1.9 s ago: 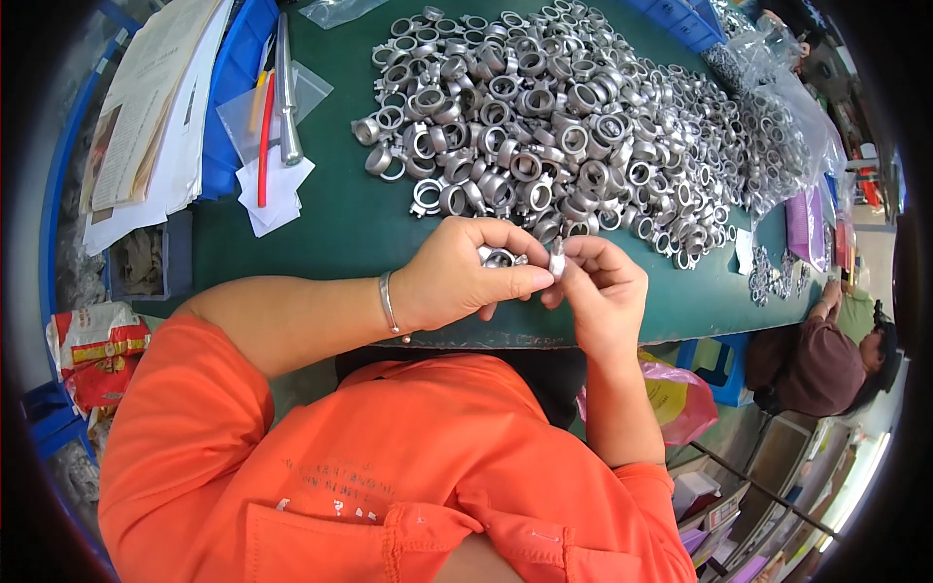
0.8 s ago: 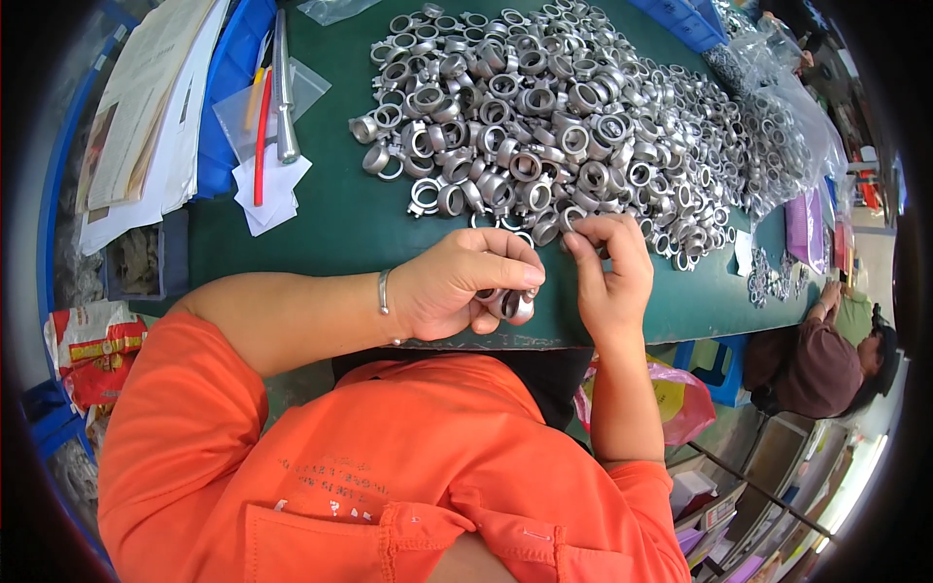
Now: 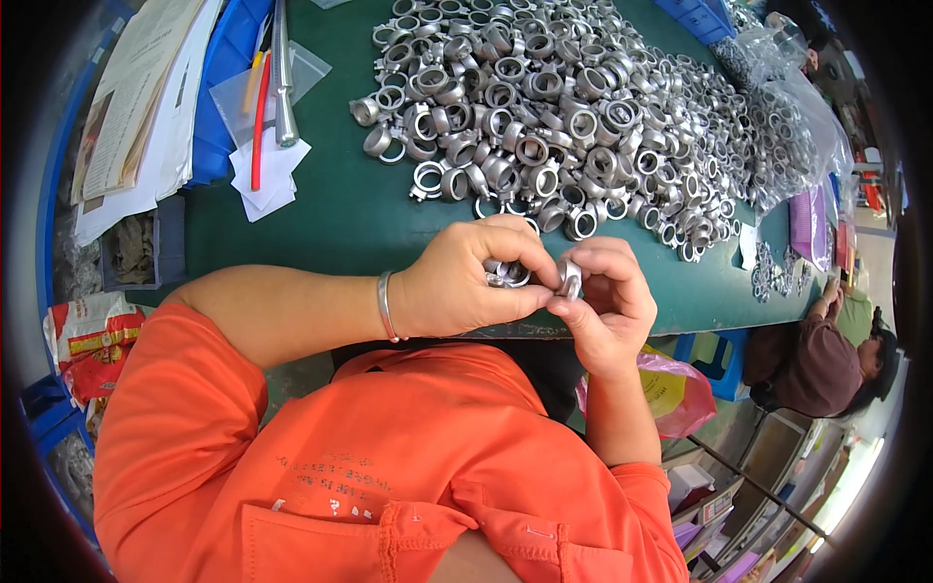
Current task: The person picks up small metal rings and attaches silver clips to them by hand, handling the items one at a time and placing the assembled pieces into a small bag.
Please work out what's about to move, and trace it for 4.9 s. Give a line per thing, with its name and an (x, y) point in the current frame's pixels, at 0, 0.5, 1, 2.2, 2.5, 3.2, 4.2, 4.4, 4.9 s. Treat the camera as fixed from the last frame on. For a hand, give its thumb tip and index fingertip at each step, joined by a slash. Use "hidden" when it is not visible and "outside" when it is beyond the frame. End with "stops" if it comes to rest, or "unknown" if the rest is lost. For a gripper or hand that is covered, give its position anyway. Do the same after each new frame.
bunch of metal rings: (506, 273) (496, 226) (670, 350) hidden hidden hidden hidden hidden hidden
silver metal ring: (569, 278) (589, 287) hidden hidden hidden hidden hidden hidden hidden
silver metal ring: hidden hidden hidden (572, 263) (568, 275) (506, 288) (503, 289) (502, 289) hidden
silver metal ring: hidden hidden hidden (581, 230) (581, 230) (581, 230) (575, 277) (521, 270) hidden
silver metal ring: hidden hidden hidden hidden hidden hidden (554, 217) (554, 217) (557, 252)
left hand: (540, 292)/(550, 283) (530, 236)/(530, 219) (637, 305)/(664, 288) (546, 280)/(548, 264) (555, 291)/(559, 274) (538, 248)/(551, 273) (549, 263)/(556, 249) (537, 234)/(545, 262) (544, 260)/(545, 243)
right hand: (546, 304)/(575, 257) (589, 282)/(573, 248) (697, 337)/(693, 316) (561, 285)/(570, 277) (559, 294)/(569, 286) (565, 291)/(574, 276) (568, 294)/(577, 278) (577, 280)/(567, 270) (561, 256)/(575, 236)

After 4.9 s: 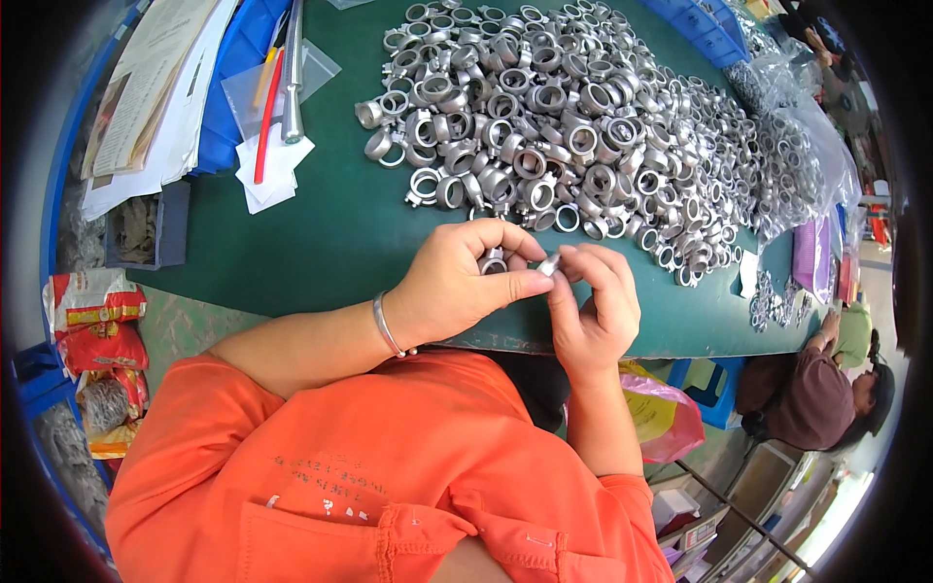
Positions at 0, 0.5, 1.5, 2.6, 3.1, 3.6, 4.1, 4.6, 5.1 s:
silver metal ring: (548, 267) (508, 352) (556, 292) hidden hidden hidden hidden hidden hidden
bunch of metal rings: (494, 262) (465, 228) (505, 290) (462, 251) (491, 271) (490, 272) (489, 269) (458, 284) (461, 270)
silver metal ring: hidden hidden hidden (522, 254) (548, 271) (558, 272) (564, 282) (842, 184) hidden
left hand: (535, 273)/(538, 256) (505, 218)/(509, 210) (540, 319)/(540, 304) (501, 206)/(500, 211) (531, 298)/(536, 279) (536, 283)/(540, 281) (533, 277)/(541, 290) (511, 267)/(522, 278) (512, 243)/(518, 252)
right hand: (553, 271)/(568, 252) (539, 293)/(552, 272) (570, 300)/(570, 266) (519, 270)/(527, 258) (548, 289)/(575, 246) (533, 293)/(564, 256) (562, 287)/(574, 269) (842, 193)/(844, 180) (584, 246)/(592, 230)

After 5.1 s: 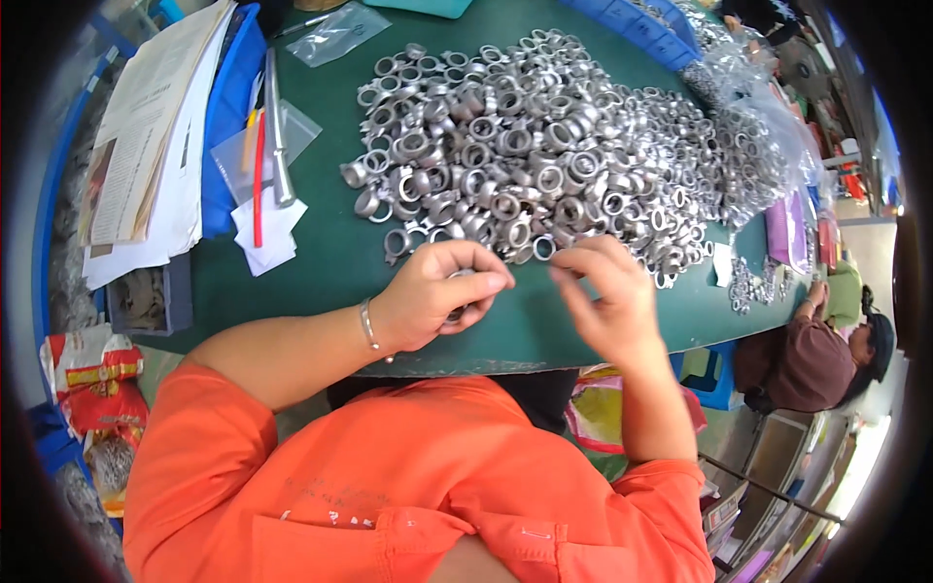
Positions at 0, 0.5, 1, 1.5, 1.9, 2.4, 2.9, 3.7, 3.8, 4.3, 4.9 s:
bunch of metal rings: (458, 309) (470, 276) (472, 291) (473, 287) (463, 275) (463, 297) (466, 277) (476, 293) (472, 285) (464, 324) (482, 303)
silver metal ring: (544, 248) (528, 271) (532, 282) (535, 287) (530, 286) hidden hidden hidden hidden hidden hidden
silver metal ring: hidden hidden hidden hidden hidden hidden (524, 269) (525, 294) (546, 280) hidden hidden
left hand: (499, 279)/(506, 286) (510, 282)/(509, 275) (507, 306)/(510, 295) (509, 299)/(508, 283) (502, 280)/(513, 277) (505, 276)/(509, 278) (507, 288)/(512, 279) (511, 315)/(516, 298) (511, 295)/(519, 271) (507, 309)/(520, 309) (512, 286)/(522, 286)
right hand: (563, 271)/(569, 256) (527, 289)/(538, 279) (554, 277)/(539, 257) (523, 296)/(549, 267) (533, 309)/(534, 299) (548, 194)/(553, 188) (521, 301)/(540, 284) (536, 292)/(529, 266) (542, 299)/(565, 267) (579, 225)/(595, 215) (532, 298)/(546, 284)

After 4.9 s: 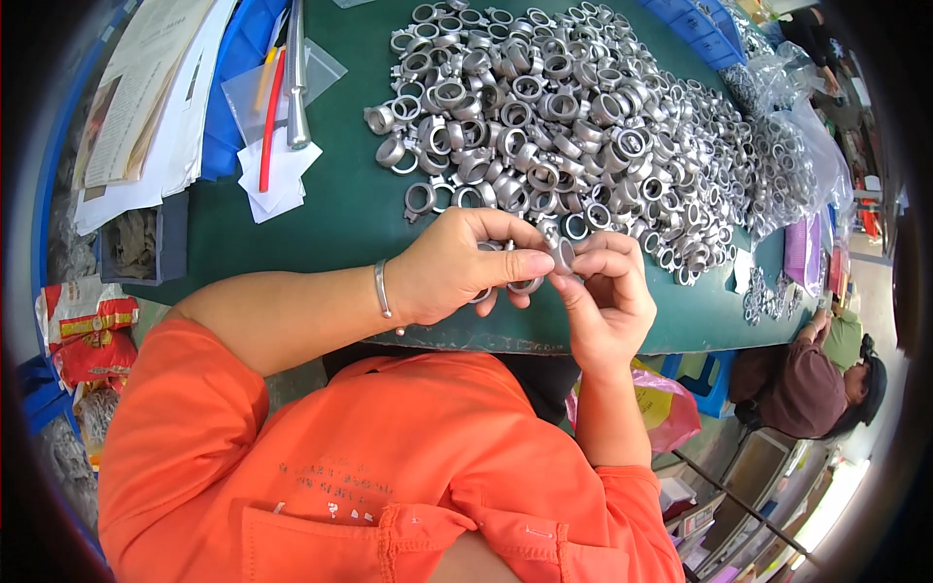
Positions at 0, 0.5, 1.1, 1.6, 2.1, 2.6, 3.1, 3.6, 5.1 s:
silver metal ring: (563, 257) (564, 280) hidden hidden hidden hidden hidden hidden hidden
silver metal ring: hidden hidden (594, 216) (560, 264) (572, 279) hidden hidden hidden hidden
silver metal ring: hidden (576, 226) (576, 226) (576, 226) (576, 226) (573, 236) (559, 279) hidden hidden
left hand: (540, 259)/(548, 262) (538, 290)/(546, 285) (538, 280)/(533, 279) (542, 276)/(545, 270) (537, 272)/(531, 250) (539, 274)/(532, 279) (537, 300)/(545, 288) (533, 314)/(533, 294) (536, 285)/(543, 252)
right hand: (557, 276)/(575, 263) (593, 252)/(572, 243) (594, 230)/(605, 216) (556, 272)/(560, 267) (568, 301)/(585, 265) (579, 251)/(583, 241) (579, 275)/(579, 265) (651, 281)/(647, 245) (593, 298)/(553, 259)

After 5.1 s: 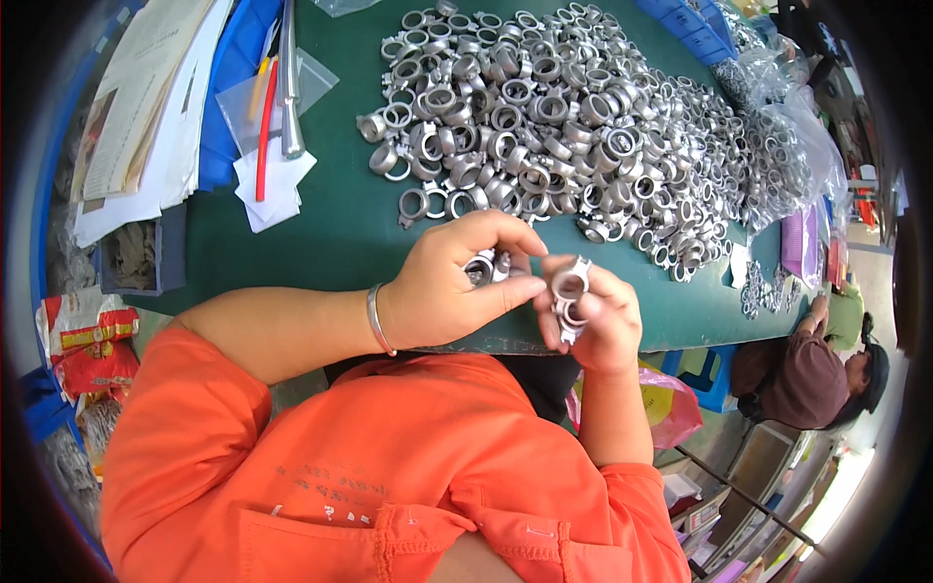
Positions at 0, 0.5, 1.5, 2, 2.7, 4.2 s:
bunch of metal rings: (488, 267) (554, 307) hidden hidden hidden hidden
left hand: (531, 286)/(537, 255) (519, 272)/(538, 271) (494, 211)/(499, 180) (524, 289)/(526, 278) (527, 274)/(535, 259) (530, 289)/(536, 272)
right hand: (588, 298)/(548, 261) (592, 269)/(547, 257) (542, 262)/(542, 242) (552, 293)/(562, 289) (565, 293)/(590, 270) (539, 288)/(563, 254)

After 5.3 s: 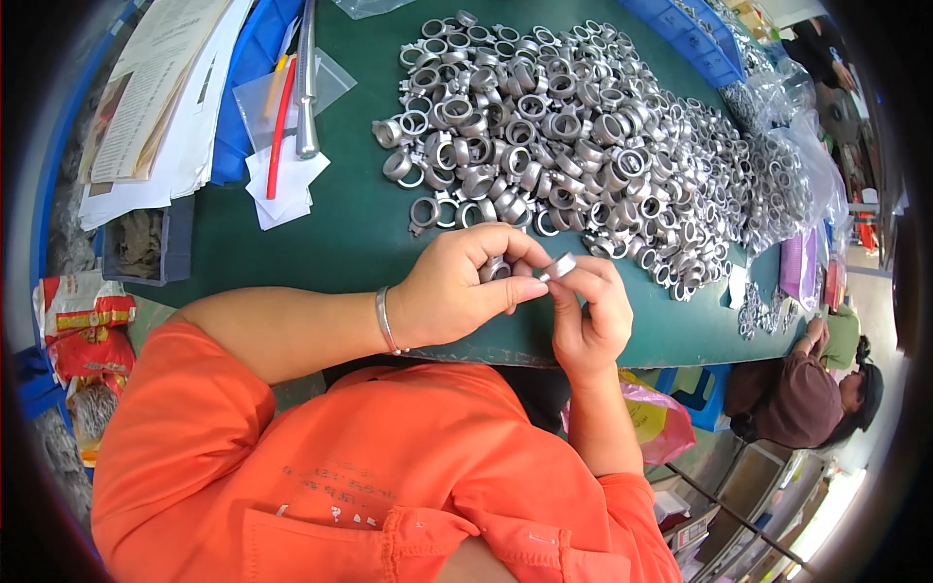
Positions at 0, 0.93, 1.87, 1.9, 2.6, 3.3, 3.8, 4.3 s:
bunch of metal rings: (494, 270) (514, 318) (497, 283) (497, 285) (495, 282) (505, 290) (501, 303) (496, 354)
silver metal ring: hidden hidden hidden hidden hidden (588, 276) (558, 300) (592, 289)
left hand: (537, 288)/(545, 268) (539, 340)/(534, 340) (541, 303)/(545, 290) (539, 304)/(544, 291) (533, 297)/(541, 286) (540, 306)/(534, 304) (534, 326)/(538, 314) (540, 317)/(542, 343)
right hand: (551, 278)/(559, 276) (551, 251)/(536, 224) (554, 300)/(565, 289) (555, 300)/(569, 284) (544, 303)/(573, 299) (581, 296)/(590, 285) (561, 310)/(568, 282) (591, 313)/(606, 275)

